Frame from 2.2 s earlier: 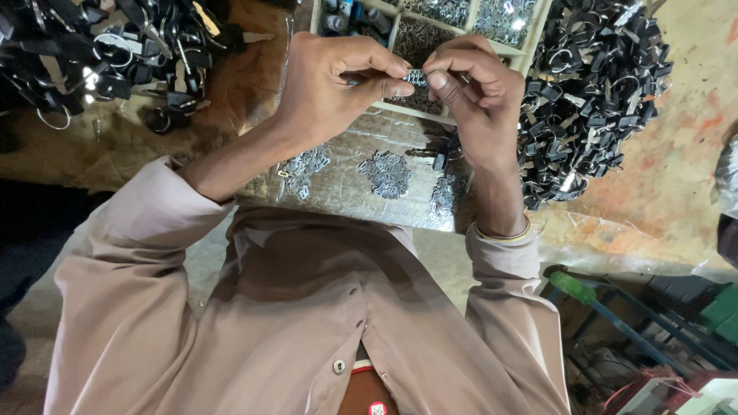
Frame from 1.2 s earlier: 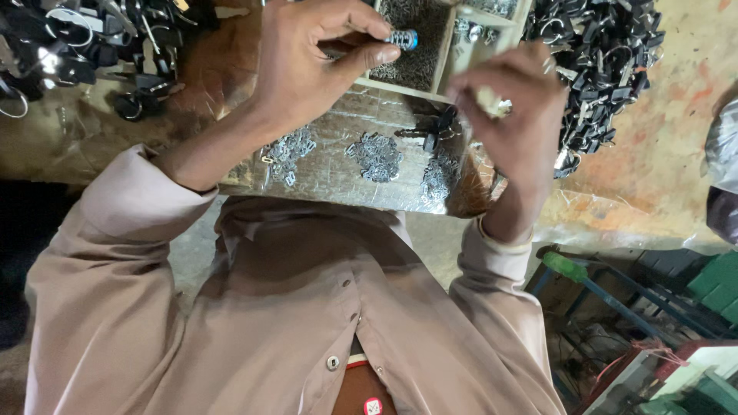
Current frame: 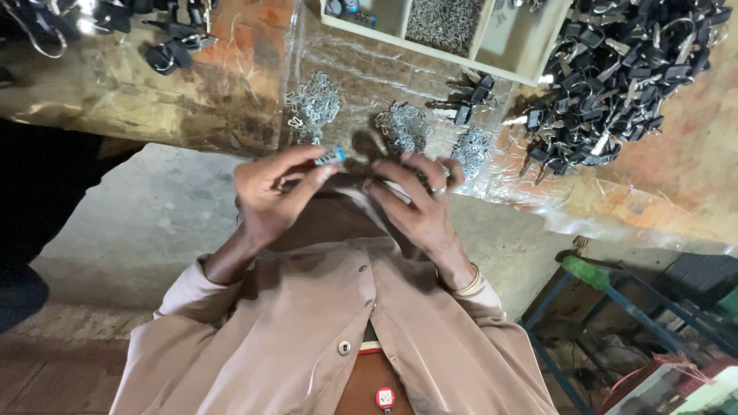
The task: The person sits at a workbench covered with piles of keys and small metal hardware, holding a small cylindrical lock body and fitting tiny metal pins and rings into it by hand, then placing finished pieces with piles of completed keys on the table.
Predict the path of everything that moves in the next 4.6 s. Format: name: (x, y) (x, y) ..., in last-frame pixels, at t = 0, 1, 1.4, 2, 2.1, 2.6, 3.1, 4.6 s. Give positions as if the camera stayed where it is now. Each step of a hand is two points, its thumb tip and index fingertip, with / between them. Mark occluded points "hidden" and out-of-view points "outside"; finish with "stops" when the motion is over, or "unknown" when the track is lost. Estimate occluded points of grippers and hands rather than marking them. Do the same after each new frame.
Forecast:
metal lock cylinder with blue end: (330, 158) (374, 172) (375, 181) (363, 171) (363, 170) (368, 169) stops
left hand: (325, 171)/(318, 149) (362, 183)/(367, 164) (364, 191)/(364, 174) (354, 183)/(354, 166) (354, 182)/(353, 164) (359, 180)/(357, 162) (365, 181)/(365, 165) (362, 183)/(364, 163)
right hand: (368, 195)/(371, 188) (386, 179)/(402, 153) (423, 183)/(429, 171) (404, 197)/(439, 164) (408, 193)/(436, 165) (397, 188)/(393, 177) (384, 182)/(396, 165) (397, 178)/(395, 166)

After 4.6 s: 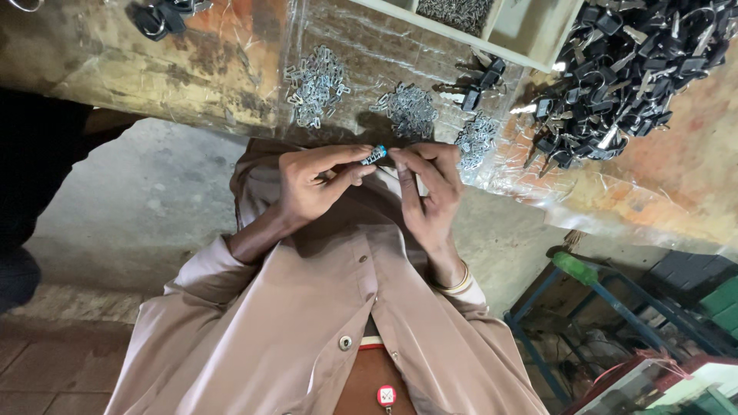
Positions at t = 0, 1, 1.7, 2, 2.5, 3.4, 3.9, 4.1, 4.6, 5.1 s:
metal lock cylinder with blue end: (374, 156) (368, 155) (385, 165) (393, 182) (366, 153) (364, 150) (327, 140) (359, 150) (369, 152) (386, 159)
left hand: (362, 169)/(365, 149) (355, 166)/(359, 149) (370, 177)/(374, 161) (382, 194)/(384, 182) (355, 167)/(353, 149) (345, 166)/(350, 151) (319, 152)/(315, 136) (349, 162)/(349, 142) (354, 167)/(358, 155) (386, 171)/(387, 147)
right hand: (399, 166)/(398, 153) (397, 174)/(394, 164) (390, 176)/(408, 169) (420, 194)/(420, 179) (404, 185)/(411, 180) (367, 167)/(372, 161) (352, 174)/(350, 165) (383, 159)/(385, 150) (370, 168)/(383, 143) (459, 109)/(475, 77)

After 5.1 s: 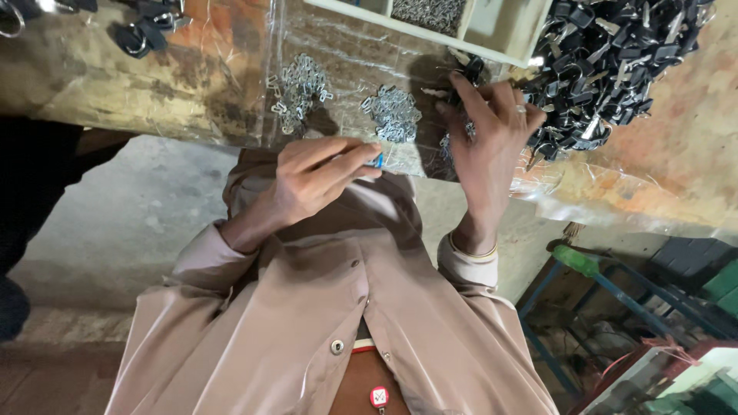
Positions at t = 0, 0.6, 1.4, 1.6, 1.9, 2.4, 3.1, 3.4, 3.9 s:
metal lock cylinder with blue end: (374, 160) (372, 137) (371, 149) (378, 157) (395, 147) (422, 131) (391, 151) (397, 216) (413, 184)
bunch of black-headed keys on a ring: (464, 83) (466, 87) (440, 153) (417, 160) (405, 144) (427, 147) (395, 161) (393, 175) (394, 157)
left hand: (374, 172)/(373, 148) (367, 141)/(376, 123) (370, 156)/(376, 134) (382, 168)/(380, 145) (382, 160)/(378, 140) (402, 173)/(393, 126) (358, 163)/(352, 151) (355, 171)/(357, 156) (349, 157)/(344, 142)
right hand: (443, 107)/(456, 76) (451, 107)/(468, 92) (414, 156)/(420, 139) (398, 163)/(402, 144) (394, 154)/(402, 121) (459, 137)/(455, 123) (498, 148)/(468, 145) (406, 180)/(404, 158) (437, 165)/(401, 153)

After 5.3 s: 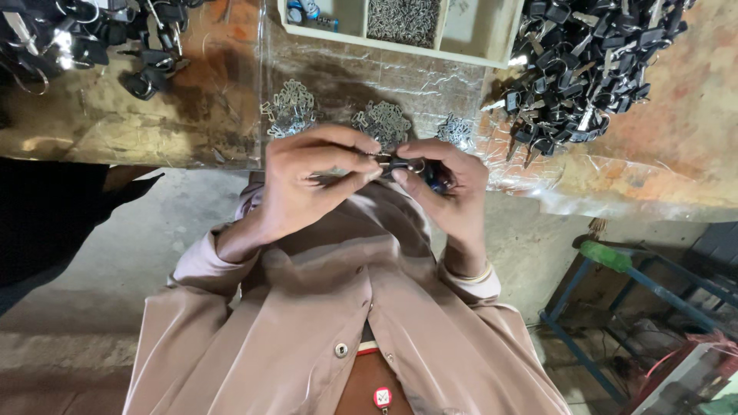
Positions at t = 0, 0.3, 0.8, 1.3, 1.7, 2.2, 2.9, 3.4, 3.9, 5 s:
metal lock cylinder with blue end: (437, 184) (444, 162) (454, 126) (466, 88) (466, 88) (466, 88) (466, 88) hidden hidden hidden
bunch of black-headed keys on a ring: (406, 166) (436, 87) (428, 73) (431, 79) stops
metal lock cylinder with blue end: hidden hidden hidden hidden (329, 3) outside outside outside outside outside
left hand: (372, 170)/(371, 159) (351, 107)/(348, 88) (305, 14)/outside unknown
right hand: (399, 175)/(408, 156) (421, 85)/(430, 69) (423, 85)/(437, 69) (414, 9)/outside outside (425, 10)/outside (418, 11)/outside outside outside outside

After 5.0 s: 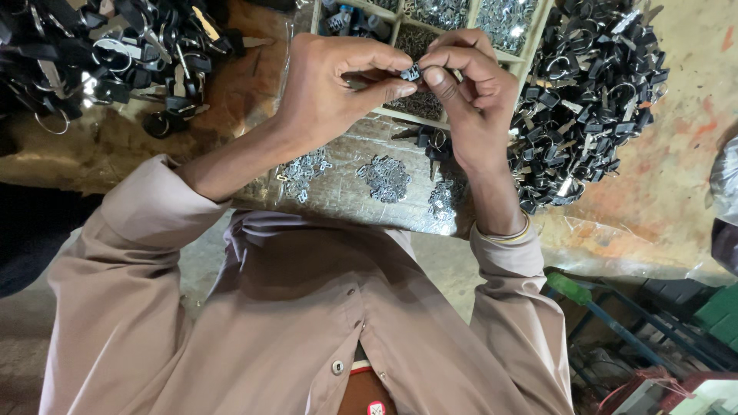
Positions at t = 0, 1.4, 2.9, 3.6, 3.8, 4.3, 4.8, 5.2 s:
right hand: (424, 74)/(426, 63) (416, 80)/(417, 70) (433, 70)/(441, 64) (419, 76)/(417, 59) (420, 80)/(418, 61) (432, 73)/(437, 61) stops

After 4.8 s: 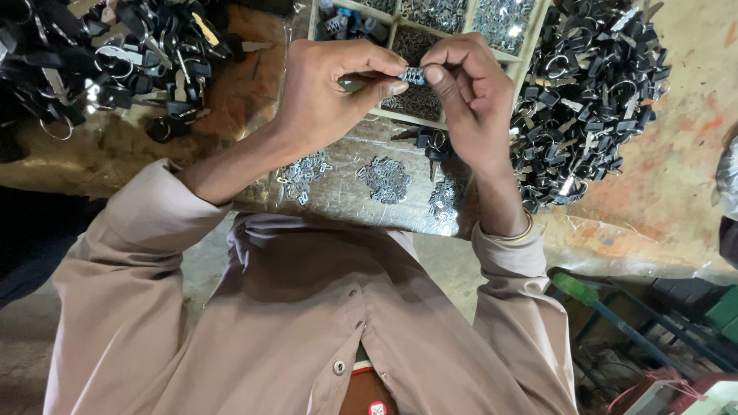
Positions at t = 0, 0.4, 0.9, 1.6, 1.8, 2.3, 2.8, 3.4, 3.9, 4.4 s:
metal lock cylinder with blue end: (413, 76) (410, 75) (408, 80) (411, 77) (415, 73) (412, 75) (303, 174) (345, 220) (351, 213) (355, 211)
left hand: (402, 83)/(400, 64) (401, 84)/(398, 65) (401, 90)/(400, 72) (402, 86)/(399, 67) (399, 82)/(398, 66) (394, 84)/(390, 68) (300, 180)/(288, 153) (337, 228)/(336, 214) (345, 224)/(343, 208) (346, 224)/(346, 209)
right hand: (428, 70)/(431, 64) (422, 70)/(430, 63) (418, 82)/(422, 69) (428, 78)/(423, 59) (461, 68)/(449, 29) (421, 196)/(448, 198) (357, 220)/(373, 202) (379, 228)/(389, 219) (386, 221)/(392, 216) (366, 220)/(379, 205)

